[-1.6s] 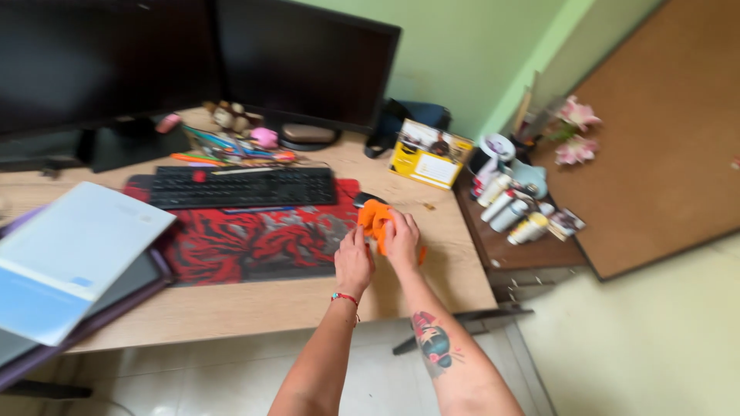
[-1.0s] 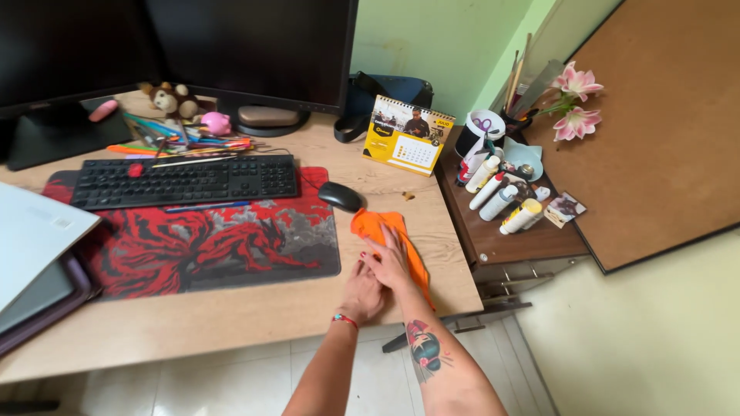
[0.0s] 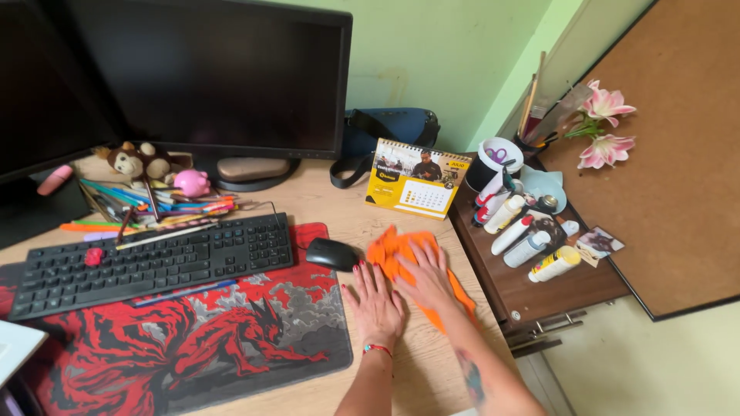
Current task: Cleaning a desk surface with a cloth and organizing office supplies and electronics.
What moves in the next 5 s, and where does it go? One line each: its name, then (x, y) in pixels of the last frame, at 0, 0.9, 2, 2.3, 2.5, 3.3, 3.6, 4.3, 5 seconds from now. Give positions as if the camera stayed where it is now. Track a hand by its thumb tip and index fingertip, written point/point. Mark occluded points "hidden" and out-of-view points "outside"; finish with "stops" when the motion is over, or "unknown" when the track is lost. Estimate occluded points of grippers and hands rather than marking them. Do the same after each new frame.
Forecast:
orange cloth: (419, 266) (448, 289) (474, 301) (466, 321) (413, 312) (413, 278) (411, 289) (431, 315) (430, 260)
left hand: (396, 292)/(373, 263) (386, 315)/(361, 288) (384, 319)/(359, 291) (390, 317)/(364, 291) (388, 317)/(362, 291) (396, 318)/(369, 291) (399, 316)/(371, 291) (420, 330)/(410, 301) (420, 276)/(409, 253)
right hand: (396, 277)/(398, 253) (415, 281)/(426, 255) (446, 293)/(457, 271) (428, 305)/(442, 282) (381, 315)/(381, 287) (382, 279)/(391, 253) (380, 289)/(387, 263) (419, 321)/(416, 297) (422, 276)/(417, 251)

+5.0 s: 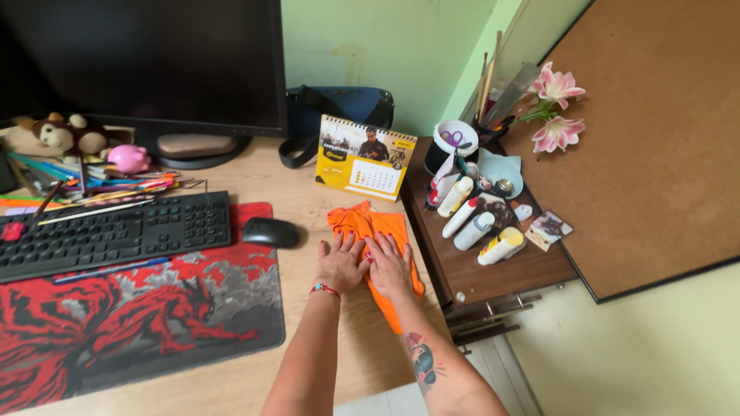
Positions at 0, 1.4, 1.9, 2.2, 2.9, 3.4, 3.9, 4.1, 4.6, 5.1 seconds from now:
black and white plastic cup: hidden (451, 141) (462, 88) (388, 105) (174, 261) (139, 285) (156, 250) (117, 258) (1, 315) (32, 338)
blue pen: (112, 269) (112, 269) (112, 269) (112, 269) (112, 269) (112, 269) (112, 269) (118, 273) (132, 283) (146, 292)
purple-handled scissors: (453, 138) (445, 144) (456, 88) (388, 140) (214, 272) (210, 290) (207, 305) stops
small clear plastic case: hidden hidden hidden hidden hidden hidden hidden (216, 251) (192, 275) (192, 275)
left hand: (368, 262)/(361, 239) (441, 156)/(426, 149) (442, 119)/(437, 95) (377, 149)/(378, 115) (189, 290)/(138, 266) (195, 306)/(184, 286) (209, 293)/(210, 269) (178, 280)/(175, 262) (102, 313)/(52, 309) (73, 357)/(34, 359)
right hand: (372, 261)/(368, 237) (457, 163)/(456, 154) (458, 127)/(462, 116) (392, 149)/(398, 140) (238, 278)/(236, 267) (243, 295)/(233, 287) (259, 283)/(257, 272) (263, 286)/(258, 271) (252, 274)/(244, 270) (176, 284)/(165, 280)

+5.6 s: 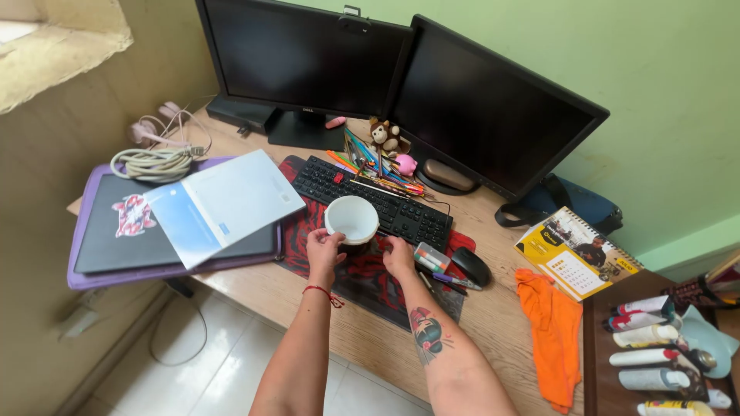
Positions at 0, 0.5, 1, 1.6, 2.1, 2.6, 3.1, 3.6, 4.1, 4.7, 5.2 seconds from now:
black and white plastic cup: (351, 222) (355, 221) (356, 224) (366, 213) (356, 223) (359, 221) (343, 176) (311, 144) (304, 152) (309, 153) (302, 148)
blue pen: (389, 246) (394, 244) (399, 242) (377, 207) (353, 213) (348, 201) (344, 189) (314, 155) (306, 161) (307, 163) (291, 131)
left hand: (344, 236)/(330, 230) (366, 243)/(330, 199) (361, 243)/(324, 199) (372, 231)/(339, 189) (365, 240)/(330, 196) (366, 243)/(329, 197) (352, 195)/(310, 150) (321, 160)/(277, 112) (305, 162)/(268, 119) (304, 166)/(279, 127) (324, 150)/(303, 112)
right hand: (386, 251)/(383, 242) (380, 251)/(383, 233) (406, 262)/(412, 252) (401, 211)/(396, 206) (359, 204)/(348, 196) (370, 207)/(373, 194) (361, 173)/(362, 157) (324, 139)/(324, 129) (311, 148)/(314, 139) (296, 156)/(292, 154) (330, 140)/(332, 130)

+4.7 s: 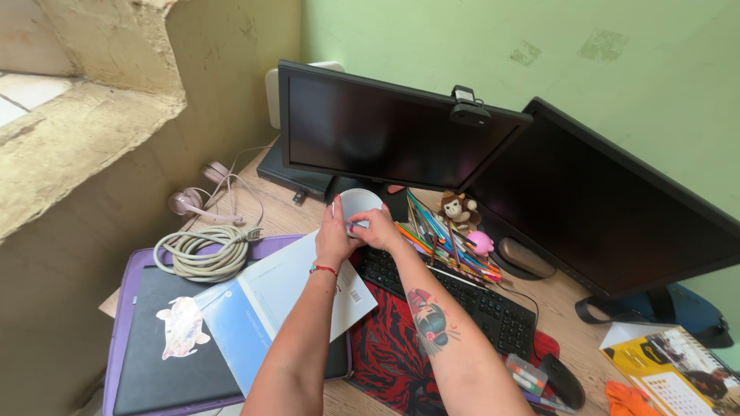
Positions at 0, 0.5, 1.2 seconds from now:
blue pen: (356, 224) (345, 195) (340, 214)
left hand: (363, 242)/(336, 195) (394, 234)/(375, 192) (415, 254)/(419, 241)
right hand: (355, 231)/(349, 227) (394, 213)/(397, 200) (431, 242)/(430, 239)

